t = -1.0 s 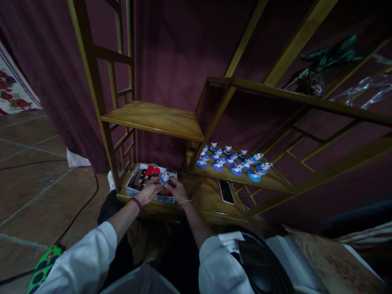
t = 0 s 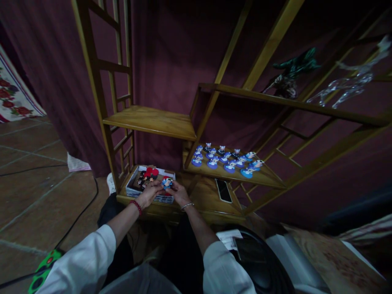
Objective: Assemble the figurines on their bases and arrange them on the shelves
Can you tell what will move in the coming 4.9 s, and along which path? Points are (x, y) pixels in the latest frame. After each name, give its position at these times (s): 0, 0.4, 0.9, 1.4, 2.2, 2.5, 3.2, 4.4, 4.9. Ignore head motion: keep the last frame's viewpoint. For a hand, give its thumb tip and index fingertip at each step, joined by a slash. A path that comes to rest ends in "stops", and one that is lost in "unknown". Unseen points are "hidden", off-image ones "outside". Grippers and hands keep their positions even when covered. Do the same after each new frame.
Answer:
white figurine on light blue base: (167, 184) (172, 188) (188, 196) (208, 202) (240, 206) (253, 204) (273, 192) (269, 176) (269, 176)
left hand: (165, 186)/(165, 183) (172, 191)/(171, 186) (188, 201)/(186, 196) (206, 207)/(205, 202) (235, 209)/(234, 204) (241, 206)/(245, 203) (262, 206)/(266, 190) (269, 198)/(271, 181) (267, 196)/(269, 181)
right hand: (166, 190)/(166, 182) (171, 194)/(171, 187) (188, 205)/(186, 195) (210, 211)/(206, 202) (244, 216)/(238, 206) (256, 213)/(251, 204) (275, 200)/(269, 192) (269, 184)/(266, 176) (269, 183)/(265, 176)

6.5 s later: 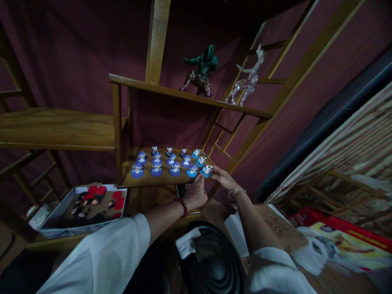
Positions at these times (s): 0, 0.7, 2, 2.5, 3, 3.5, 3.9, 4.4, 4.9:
left hand: (204, 191)/(205, 175) (204, 192)/(205, 175) (203, 193)/(205, 176) (200, 199)/(205, 182) (194, 205)/(202, 191) (189, 205)/(196, 200) (188, 204)/(196, 199) (191, 199)/(196, 192) (195, 199)/(194, 186)
right hand: (211, 177)/(205, 168) (209, 176)/(203, 167) (206, 176)/(204, 168) (208, 175)/(209, 166) (206, 176)/(210, 167) (203, 175)/(208, 167) (203, 175)/(208, 167) (205, 175)/(210, 168) (202, 181)/(204, 177)

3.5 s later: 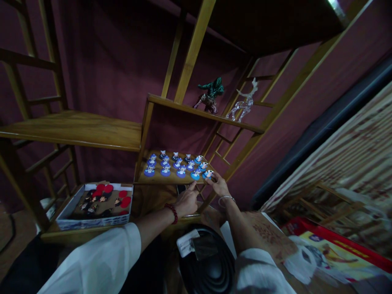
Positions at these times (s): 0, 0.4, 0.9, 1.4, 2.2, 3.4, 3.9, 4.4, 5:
left hand: (195, 203)/(200, 199) (194, 202)/(200, 198) (197, 198)/(200, 192) (199, 198)/(198, 187) (199, 196)/(198, 185) (181, 181)/(182, 183) (182, 182)/(184, 183) (181, 184)/(184, 182) (165, 184)/(168, 182)
right hand: (206, 178)/(209, 172) (206, 178)/(210, 172) (207, 179)/(211, 173) (205, 183)/(206, 180) (199, 179)/(201, 172) (185, 178)/(185, 176) (185, 179)/(185, 176) (187, 181)/(186, 177) (172, 178)/(170, 172)

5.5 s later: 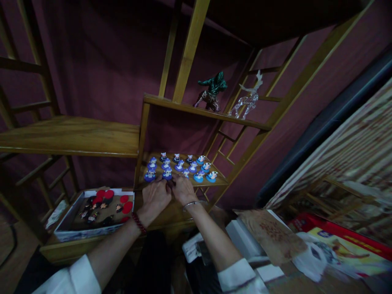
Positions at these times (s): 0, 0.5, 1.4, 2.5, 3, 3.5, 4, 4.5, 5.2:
left hand: (167, 186)/(167, 187) (167, 186)/(167, 186) (166, 186)/(167, 186) (157, 190)/(161, 185) (151, 192)/(153, 183) (151, 190)/(152, 181) (150, 191)/(152, 182) (151, 194)/(153, 183) (137, 206)/(145, 200)
right hand: (171, 182)/(170, 180) (170, 181)/(171, 180) (170, 181)/(170, 181) (172, 185)/(171, 182) (156, 186)/(157, 179) (156, 184)/(154, 181) (156, 185)/(154, 181) (156, 186)/(155, 181) (148, 200)/(143, 198)

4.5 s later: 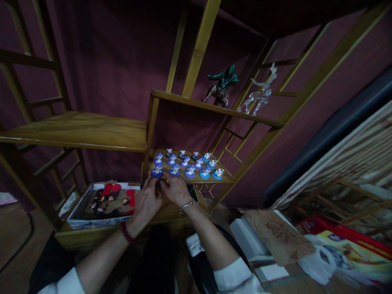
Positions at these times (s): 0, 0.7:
left hand: (158, 188)/(160, 178) (145, 200)/(152, 194)
right hand: (163, 181)/(162, 176) (155, 194)/(150, 192)

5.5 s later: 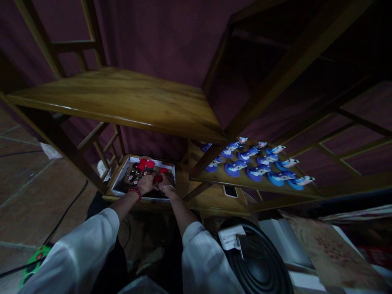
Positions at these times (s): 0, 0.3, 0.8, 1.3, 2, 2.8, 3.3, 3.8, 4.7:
dark figurine on red base: (157, 178) (155, 179) (152, 180) (150, 182) (153, 182) (155, 184) (154, 183) (152, 183) (150, 181)
left hand: (156, 185)/(157, 177) (153, 182)/(155, 177) (151, 179)/(153, 176) (148, 182)/(151, 179) (151, 185)/(156, 178) (152, 186)/(156, 179) (152, 183)/(154, 182) (150, 183)/(152, 184) (147, 182)/(149, 184)
right hand: (159, 184)/(158, 175) (157, 184)/(156, 176) (157, 182)/(154, 176) (152, 190)/(150, 178) (155, 179)/(153, 179) (155, 179)/(155, 181) (156, 179)/(154, 180) (152, 187)/(152, 184) (157, 181)/(154, 182)

